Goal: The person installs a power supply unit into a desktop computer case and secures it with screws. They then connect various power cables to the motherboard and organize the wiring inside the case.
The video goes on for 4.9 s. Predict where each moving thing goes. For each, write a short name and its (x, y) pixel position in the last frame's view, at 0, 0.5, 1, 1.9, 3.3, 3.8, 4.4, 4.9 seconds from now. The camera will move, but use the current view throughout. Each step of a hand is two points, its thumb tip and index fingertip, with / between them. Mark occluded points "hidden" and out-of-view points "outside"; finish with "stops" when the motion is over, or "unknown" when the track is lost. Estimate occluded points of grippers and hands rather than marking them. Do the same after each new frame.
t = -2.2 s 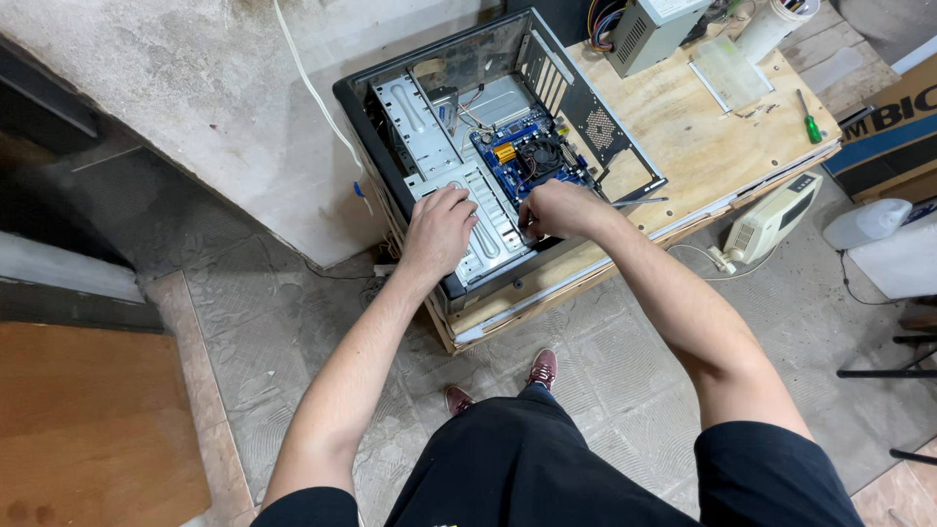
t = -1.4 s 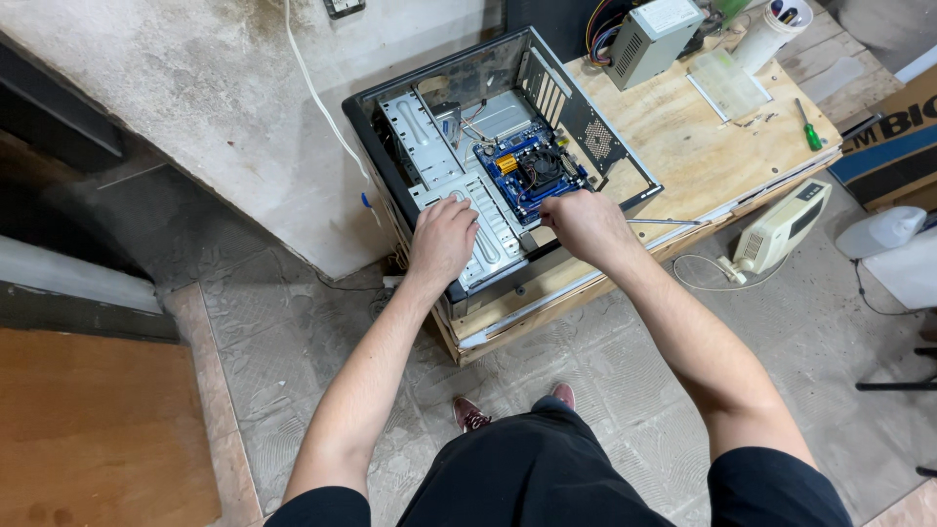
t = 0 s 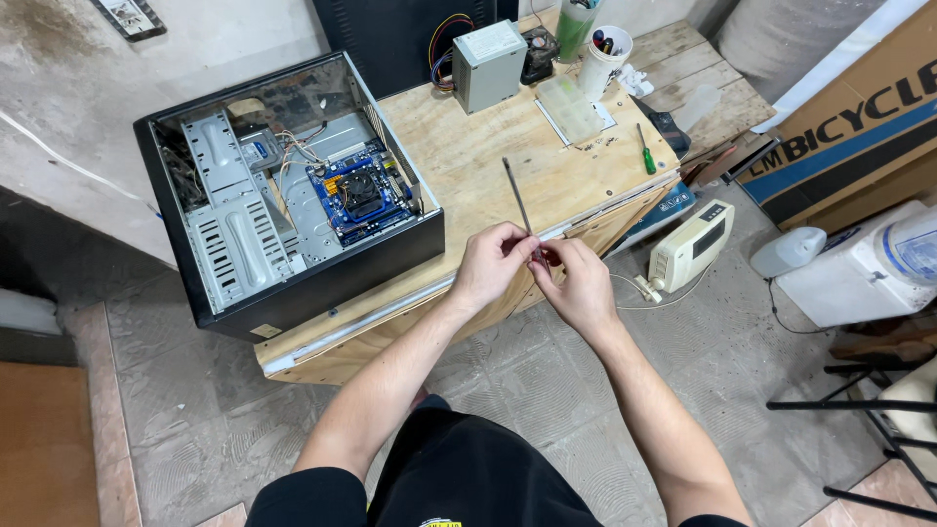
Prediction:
red-handled screwdriver: (529, 227) (552, 189) (558, 176) (556, 167) stops
white cable with black connector: (300, 148) (300, 148) (300, 148) (300, 148) (328, 154) (331, 156) (329, 158) (311, 118)
left hand: (539, 239)/(535, 239) (545, 200)/(549, 190) (522, 152)/(527, 149) (399, 145)/(399, 146) (329, 136)/(322, 155) (326, 150)/(331, 164) (335, 168)/(339, 166) (290, 104)/(286, 93)
right hand: (534, 261)/(541, 245) (556, 213)/(564, 210) (560, 186)/(570, 191) (447, 136)/(444, 138) (329, 131)/(333, 129) (313, 127)/(315, 132) (315, 131)/(314, 139) (300, 150)/(297, 143)

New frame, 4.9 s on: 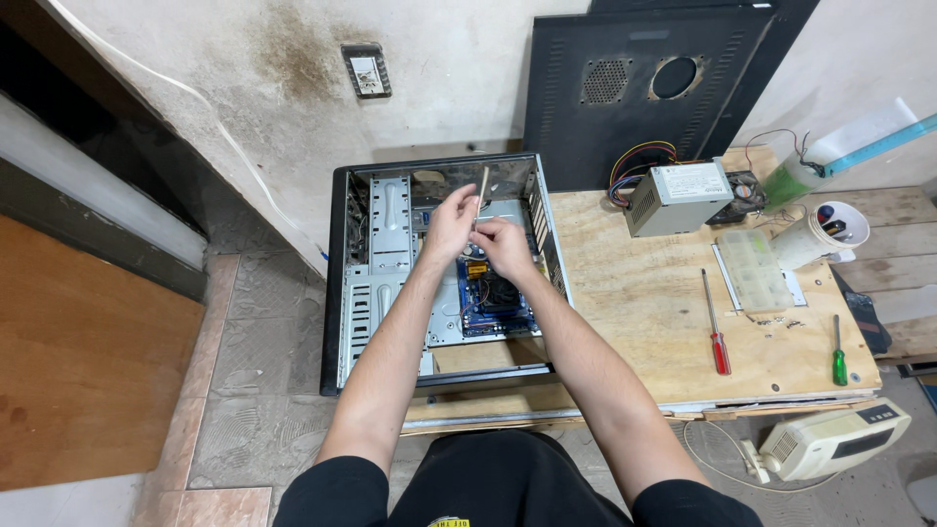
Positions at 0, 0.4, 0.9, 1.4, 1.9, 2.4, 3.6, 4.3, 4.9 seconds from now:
white cable with black connector: (482, 198) (475, 224) (469, 209) (470, 218) (496, 239) (502, 240) (499, 232) stops
left hand: (476, 200)/(475, 184) (469, 195)/(482, 190) (492, 165)/(492, 153) (512, 157)/(512, 160) (527, 219)/(529, 220) (533, 223)/(535, 224) (488, 196)/(489, 195) (478, 212)/(480, 218) (498, 212)/(495, 215)
right hand: (464, 234)/(464, 226) (483, 218)/(480, 209) (463, 243)/(464, 237) (531, 230)/(546, 216) (563, 227)/(564, 229) (562, 223)/(564, 230) stops

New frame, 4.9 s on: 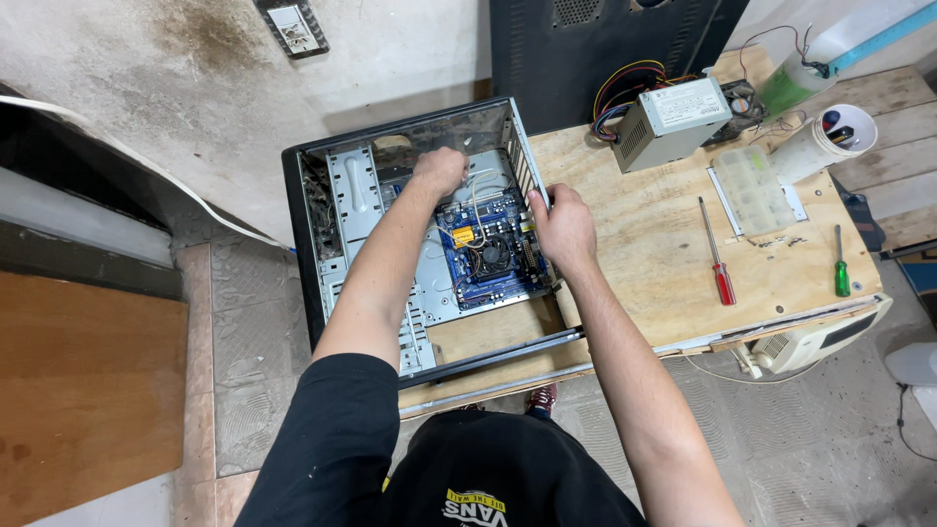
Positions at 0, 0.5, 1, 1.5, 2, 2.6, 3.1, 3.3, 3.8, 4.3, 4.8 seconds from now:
left hand: (469, 176)/(467, 178) (456, 195)/(455, 192) (445, 192)/(449, 192) (441, 192)/(447, 194) (442, 192)/(450, 193) (443, 195)/(451, 194) (446, 192)/(452, 192) (447, 193)/(454, 195) (448, 196)/(452, 196) (463, 190)/(459, 189) (451, 188)/(455, 191)

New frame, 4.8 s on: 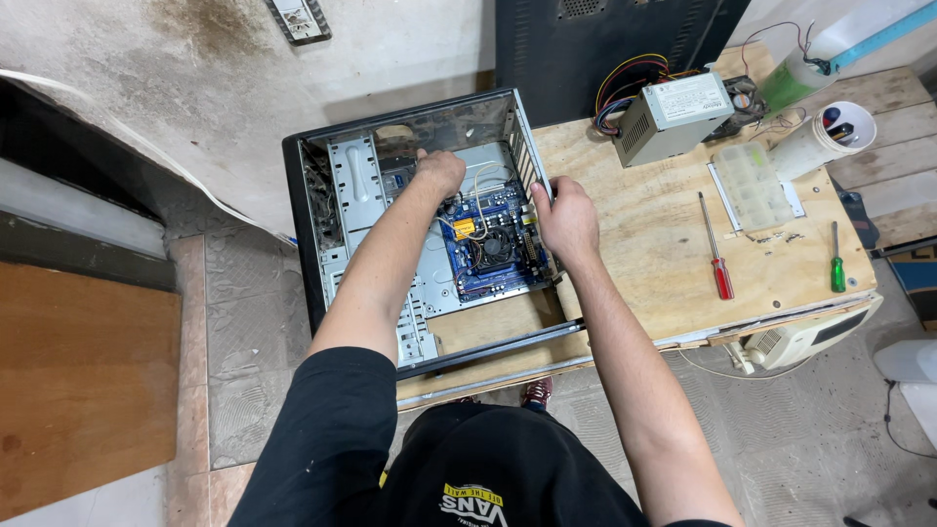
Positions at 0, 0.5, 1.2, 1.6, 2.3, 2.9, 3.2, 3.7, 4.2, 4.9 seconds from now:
left hand: (449, 180)/(453, 183) (446, 184)/(453, 187) (459, 196)/(464, 195) (452, 203)/(452, 191) (471, 186)/(469, 181) (461, 191)/(460, 183) (456, 201)/(463, 194) (456, 210)/(465, 199) (460, 211)/(463, 203) (462, 188)/(466, 192)

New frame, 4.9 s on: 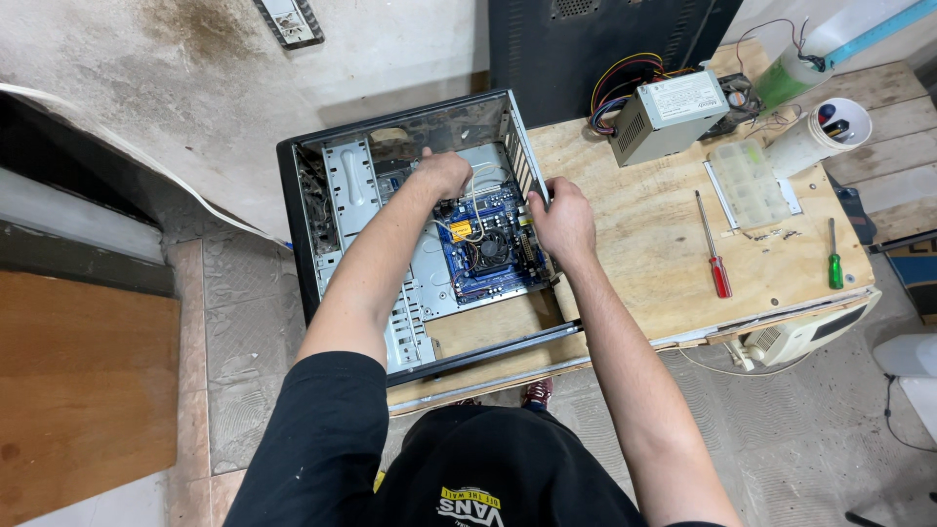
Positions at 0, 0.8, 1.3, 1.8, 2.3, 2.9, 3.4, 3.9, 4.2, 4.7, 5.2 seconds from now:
left hand: (457, 190)/(462, 193) (447, 184)/(451, 187) (449, 184)/(452, 186) (447, 183)/(451, 185) (448, 186)/(453, 186) (451, 193)/(458, 192) (465, 238)/(465, 240) (465, 233)/(463, 231) (524, 223)/(524, 215) (625, 261)/(615, 242) (626, 259)/(606, 241)
right hand: (533, 194)/(545, 190) (534, 194)/(546, 191) (535, 195)/(546, 192) (534, 196)/(546, 191) (534, 195)/(546, 191) (533, 196)/(545, 192) (534, 197)/(548, 190) (548, 197)/(558, 190) (580, 198)/(589, 184) (644, 198)/(650, 170) (682, 163)/(687, 98)

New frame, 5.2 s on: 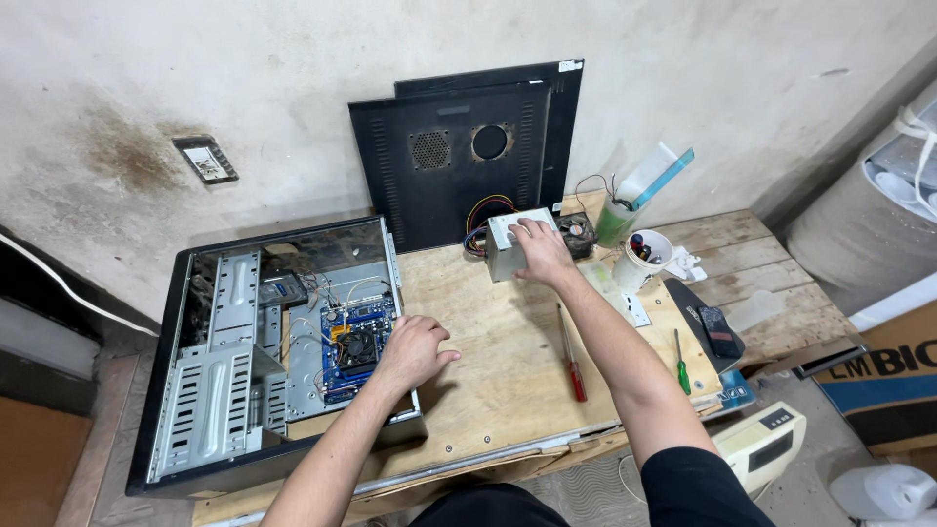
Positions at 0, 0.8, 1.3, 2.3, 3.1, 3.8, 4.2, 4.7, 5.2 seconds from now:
grey power supply with coloured wires: (520, 243) (528, 252) (508, 277) (354, 320) (358, 335) (371, 386) (366, 394) (366, 405) (365, 407)
left hand: (458, 356)/(446, 340) (457, 328)/(449, 321) (401, 243)/(444, 281) (302, 270)/(302, 256) (309, 284)/(313, 253) (325, 353)/(322, 320) (327, 364)/(325, 373) (335, 375)/(332, 393) (339, 380)/(340, 389)
right hand: (515, 276)/(511, 227) (540, 274)/(517, 230) (538, 308)/(493, 245) (352, 337)/(270, 302) (334, 395)/(311, 315) (341, 437)/(323, 362) (346, 443)/(330, 369) (339, 434)/(340, 381) (348, 405)/(352, 377)

